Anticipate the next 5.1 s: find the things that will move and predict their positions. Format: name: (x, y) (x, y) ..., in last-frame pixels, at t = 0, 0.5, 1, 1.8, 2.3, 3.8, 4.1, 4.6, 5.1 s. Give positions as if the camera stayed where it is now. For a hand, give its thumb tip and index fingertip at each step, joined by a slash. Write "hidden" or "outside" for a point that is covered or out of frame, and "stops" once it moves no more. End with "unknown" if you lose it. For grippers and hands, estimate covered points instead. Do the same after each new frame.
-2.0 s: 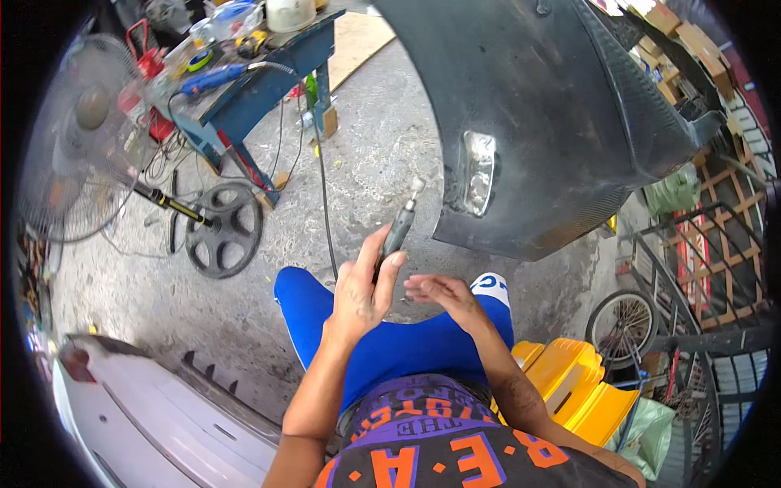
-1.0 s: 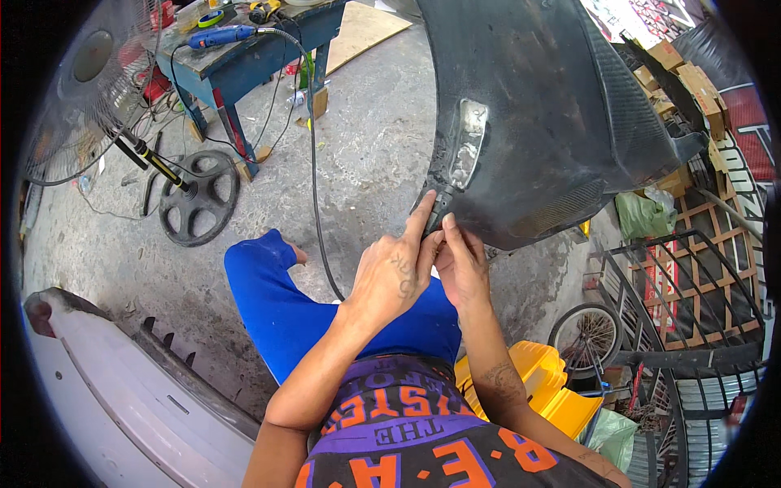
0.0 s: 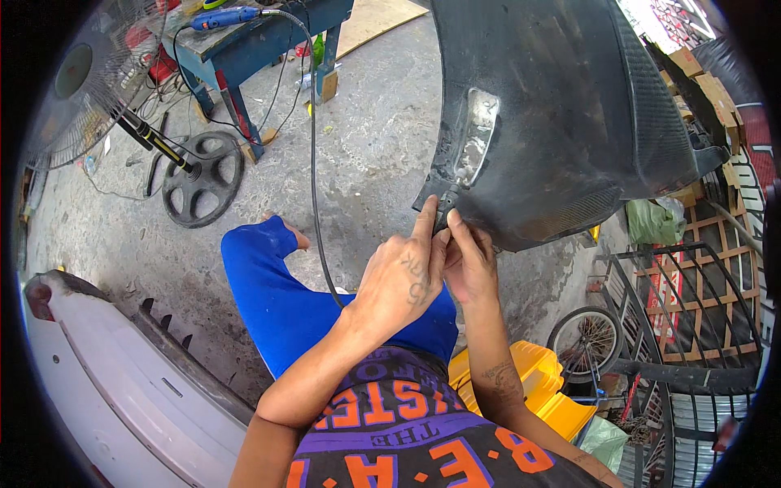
grey rotary tool handpiece on flexible shaft: (443, 212) (455, 198) (460, 195) (459, 194) stops
left hand: (439, 240)/(427, 202) (449, 227)/(434, 186) (453, 226)/(439, 185) stops
right hand: (458, 215)/(442, 216) (469, 197)/(454, 217) (469, 194)/(457, 207) (473, 189)/(453, 213) (474, 190)/(464, 223) (472, 190)/(455, 219) (474, 188)/(457, 219) (472, 187)/(454, 216) (467, 186)/(449, 189)

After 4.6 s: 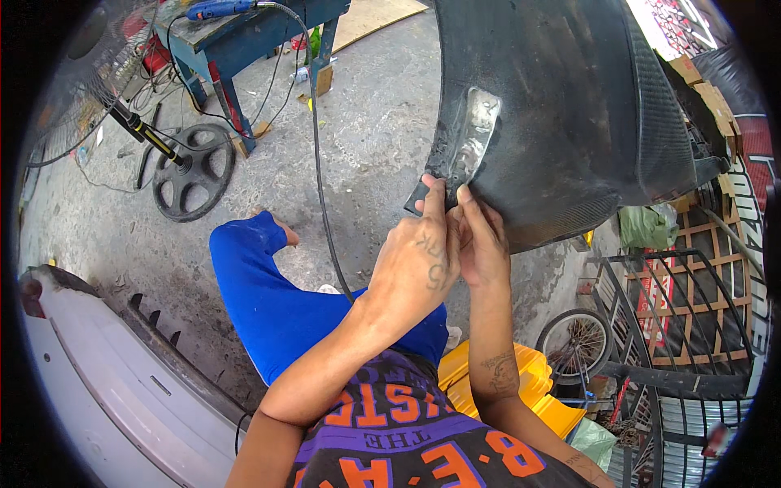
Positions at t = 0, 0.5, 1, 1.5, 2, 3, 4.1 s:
right hand: (467, 189)/(447, 218) (462, 188)/(443, 190) (464, 190)/(437, 193) (458, 190)/(441, 190) (457, 189)/(430, 184) (456, 193)/(431, 180) (465, 189)/(434, 205)

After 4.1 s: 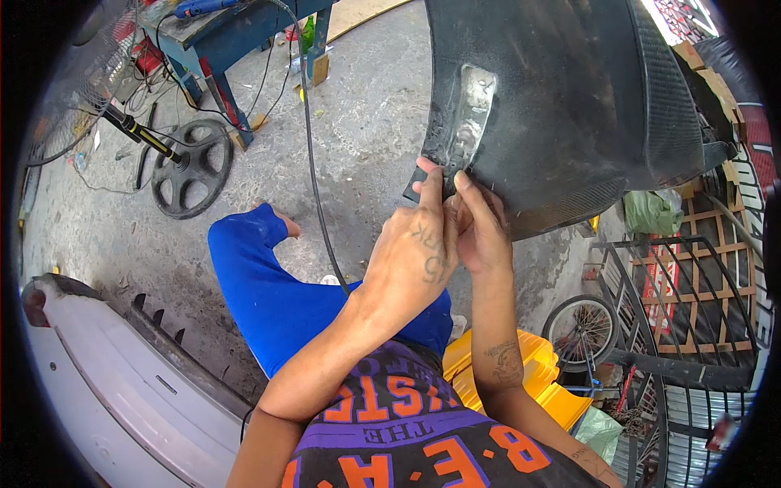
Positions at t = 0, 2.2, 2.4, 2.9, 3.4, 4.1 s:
right hand: (466, 174)/(433, 191) (462, 173)/(435, 164) (461, 175)/(434, 164) (465, 175)/(432, 185) (466, 176)/(432, 167) (464, 176)/(434, 164)

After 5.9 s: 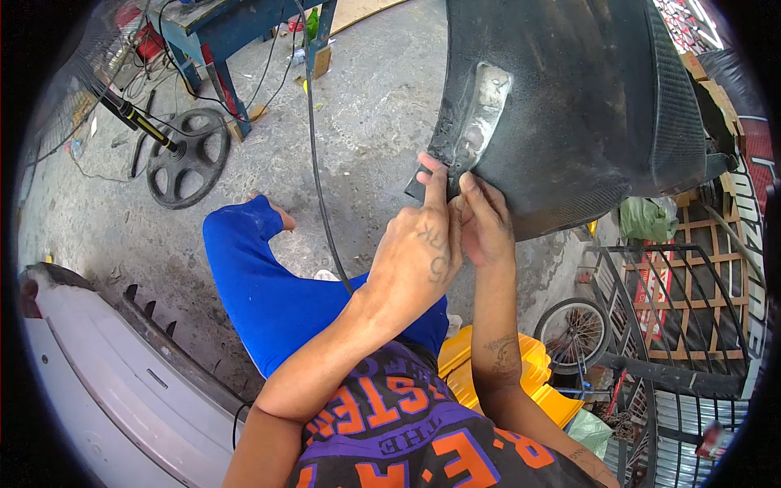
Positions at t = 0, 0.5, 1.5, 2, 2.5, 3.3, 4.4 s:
right hand: (469, 173)/(437, 174) (468, 173)/(436, 177) (466, 171)/(437, 181) (468, 171)/(442, 198) (468, 177)/(436, 169) stops

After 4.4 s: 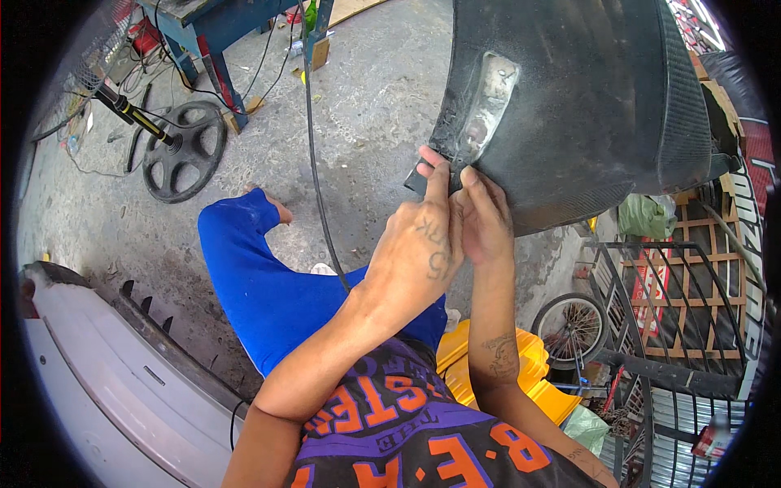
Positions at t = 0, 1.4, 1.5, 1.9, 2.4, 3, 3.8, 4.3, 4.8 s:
right hand: (468, 171)/(440, 159) (469, 167)/(435, 161) (467, 167)/(434, 159) (470, 168)/(435, 155) (491, 226)/(490, 207) (708, 79)/(706, 51) (709, 67)/(700, 64) (708, 66)/(699, 66) (705, 72)/(701, 60)

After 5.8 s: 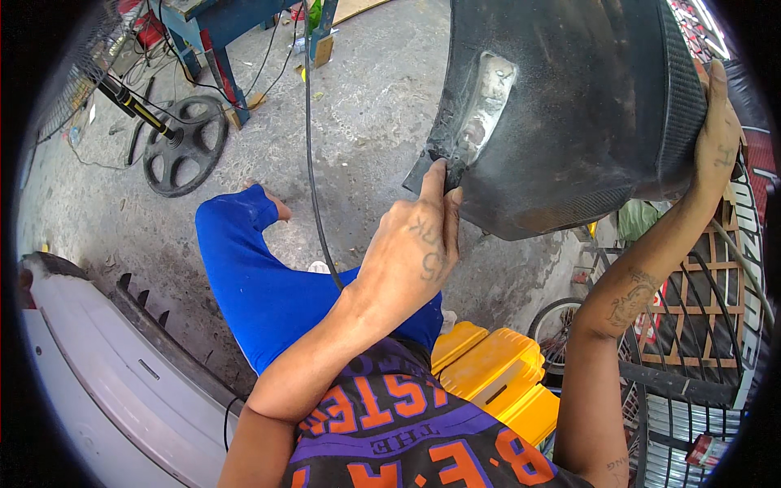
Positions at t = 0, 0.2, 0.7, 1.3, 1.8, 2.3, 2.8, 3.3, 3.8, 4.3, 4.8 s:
grey rotary tool handpiece on flexible shaft: (451, 177) (453, 176) (463, 179) (461, 183) (462, 184) (466, 184) (462, 183) (459, 181) (456, 180) (460, 182) (453, 179)
large black car fender panel: (577, 96) (577, 96) (611, 104) (610, 106) (606, 103) (607, 102) (606, 103) (603, 102) (601, 103) (593, 103) (593, 103)
left hand: (455, 197)/(441, 170) (456, 195)/(443, 170) (461, 204)/(444, 174) (462, 208)/(449, 179) (460, 208)/(449, 178) (466, 210)/(453, 181) (461, 209)/(448, 178) (462, 206)/(446, 175) (457, 204)/(443, 175) (459, 208)/(445, 177) (452, 203)/(439, 176)
right hand: (712, 74)/(703, 67) (707, 77)/(704, 63) (724, 82)/(700, 83) (725, 80)/(700, 82) (726, 81)/(699, 85) (724, 78)/(699, 83) (725, 82)/(700, 87) (722, 82)/(704, 72) (718, 86)/(709, 68) (712, 96)/(715, 62) (722, 79)/(707, 76)

